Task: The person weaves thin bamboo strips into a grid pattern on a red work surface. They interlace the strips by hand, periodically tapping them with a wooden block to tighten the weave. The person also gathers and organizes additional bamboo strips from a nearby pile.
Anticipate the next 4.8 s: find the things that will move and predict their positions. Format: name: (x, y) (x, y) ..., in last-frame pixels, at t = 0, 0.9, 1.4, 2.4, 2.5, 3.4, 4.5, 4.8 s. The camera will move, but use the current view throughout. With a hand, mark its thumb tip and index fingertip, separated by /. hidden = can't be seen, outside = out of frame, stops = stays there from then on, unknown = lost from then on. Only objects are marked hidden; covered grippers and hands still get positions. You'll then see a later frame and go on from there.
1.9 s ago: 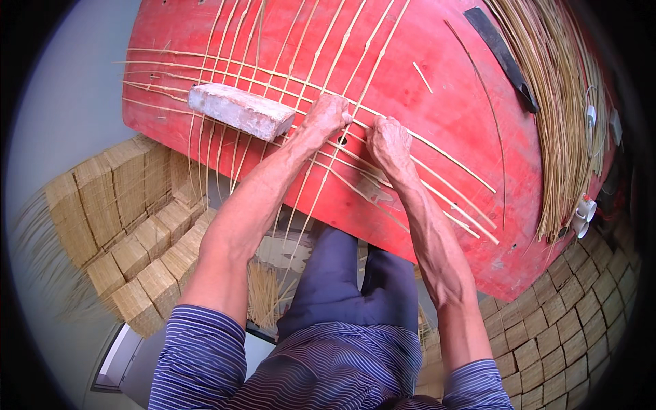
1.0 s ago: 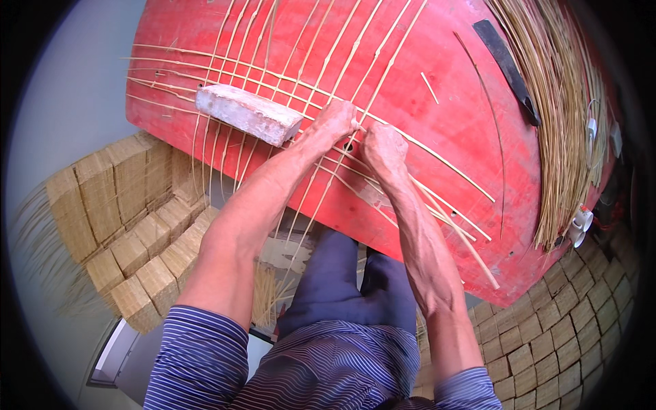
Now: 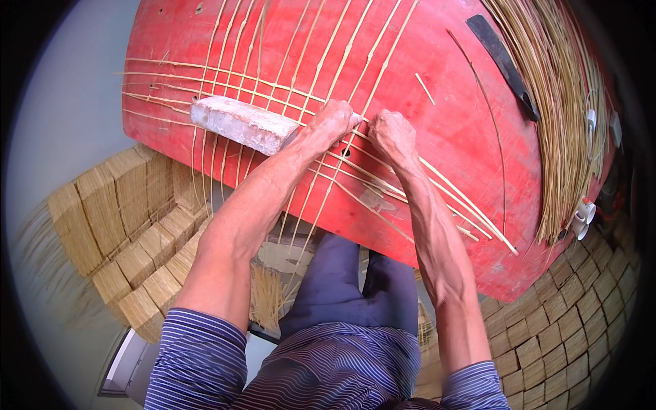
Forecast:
thin bamboo strip: (367, 121) (388, 117) stops
left hand: (361, 116)/(343, 130) (353, 115)/(340, 124) (383, 271)/(384, 263) (397, 282)/(396, 275) (397, 281)/(395, 275) (399, 282)/(397, 275) (405, 282)/(403, 275) (406, 283)/(403, 276)
right hand: (374, 122)/(380, 126) (334, 170)/(351, 154) (387, 283)/(394, 272) (426, 231)/(430, 232) (419, 223)/(425, 225) (419, 220)/(421, 219) (442, 224)/(442, 223) (442, 224)/(440, 223)

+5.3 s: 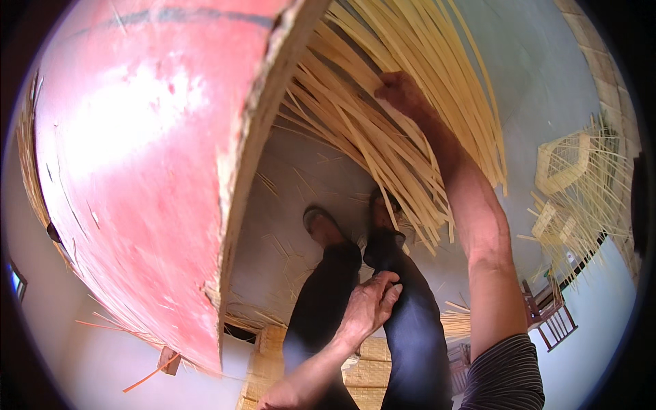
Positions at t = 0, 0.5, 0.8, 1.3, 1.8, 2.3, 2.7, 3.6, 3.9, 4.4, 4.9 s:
bunch of wide flat bamboo strips: (371, 82) (385, 104) (413, 113) (402, 187) (455, 202) (592, 307) hidden (84, 143) (90, 133) (72, 160) (96, 178)
left hand: (400, 288)/(395, 277) (398, 285)/(395, 278) (404, 280)/(401, 274) (401, 216)/(410, 198) (450, 290)/(441, 279) unknown
right hand: (379, 93)/(381, 91) (357, 67)/(355, 66) (358, 54)/(358, 52) (373, 142)/(362, 127) (472, 273)/(468, 272) (480, 371)/(478, 362) outside outside outside unknown

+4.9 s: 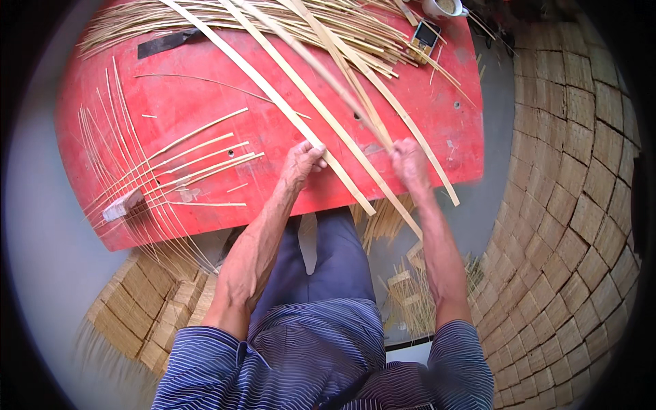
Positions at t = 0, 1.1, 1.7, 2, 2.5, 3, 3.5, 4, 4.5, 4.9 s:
bunch of wide flat bamboo strips: (318, 100) (328, 59) (341, 75) (338, 66) (335, 62) (344, 51) stops
left hand: (322, 146)/(325, 150) (350, 150)/(354, 153) (351, 145)/(352, 146) (364, 146)/(366, 147) (365, 107)/(355, 108) (373, 86)/(372, 87) (381, 91)/(384, 99) (362, 102)/(362, 117) (366, 95)/(368, 102) (388, 93)/(387, 96)
right hand: (396, 152)/(396, 153) (431, 131)/(439, 130) (399, 156)/(407, 160) (417, 145)/(422, 144) (415, 149)/(420, 150) (431, 132)/(434, 134) (409, 156)/(409, 168) (421, 153)/(426, 154) (434, 124)/(435, 124) (415, 147)/(416, 155)

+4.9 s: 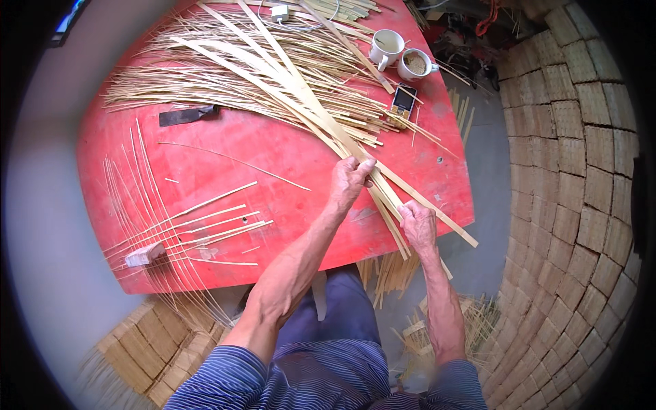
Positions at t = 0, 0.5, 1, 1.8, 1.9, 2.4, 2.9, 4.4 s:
bunch of wide flat bamboo strips: (333, 131) (327, 124) (335, 131) (345, 132) (343, 131) (333, 128) (338, 126) (357, 141)
left hand: (373, 162)/(373, 164) (342, 157)/(339, 164) (329, 135)/(329, 136) (334, 140)/(337, 138) (335, 139)/(337, 138) (333, 141)/(336, 140) (328, 139)/(331, 134) (346, 159)/(335, 172)
right hand: (402, 206)/(404, 213) (427, 197)/(431, 200) (439, 198)/(442, 194) (407, 221)/(412, 217) (403, 216)/(409, 212) (382, 190)/(381, 194) (414, 214)/(420, 209) (364, 327)/(364, 328)

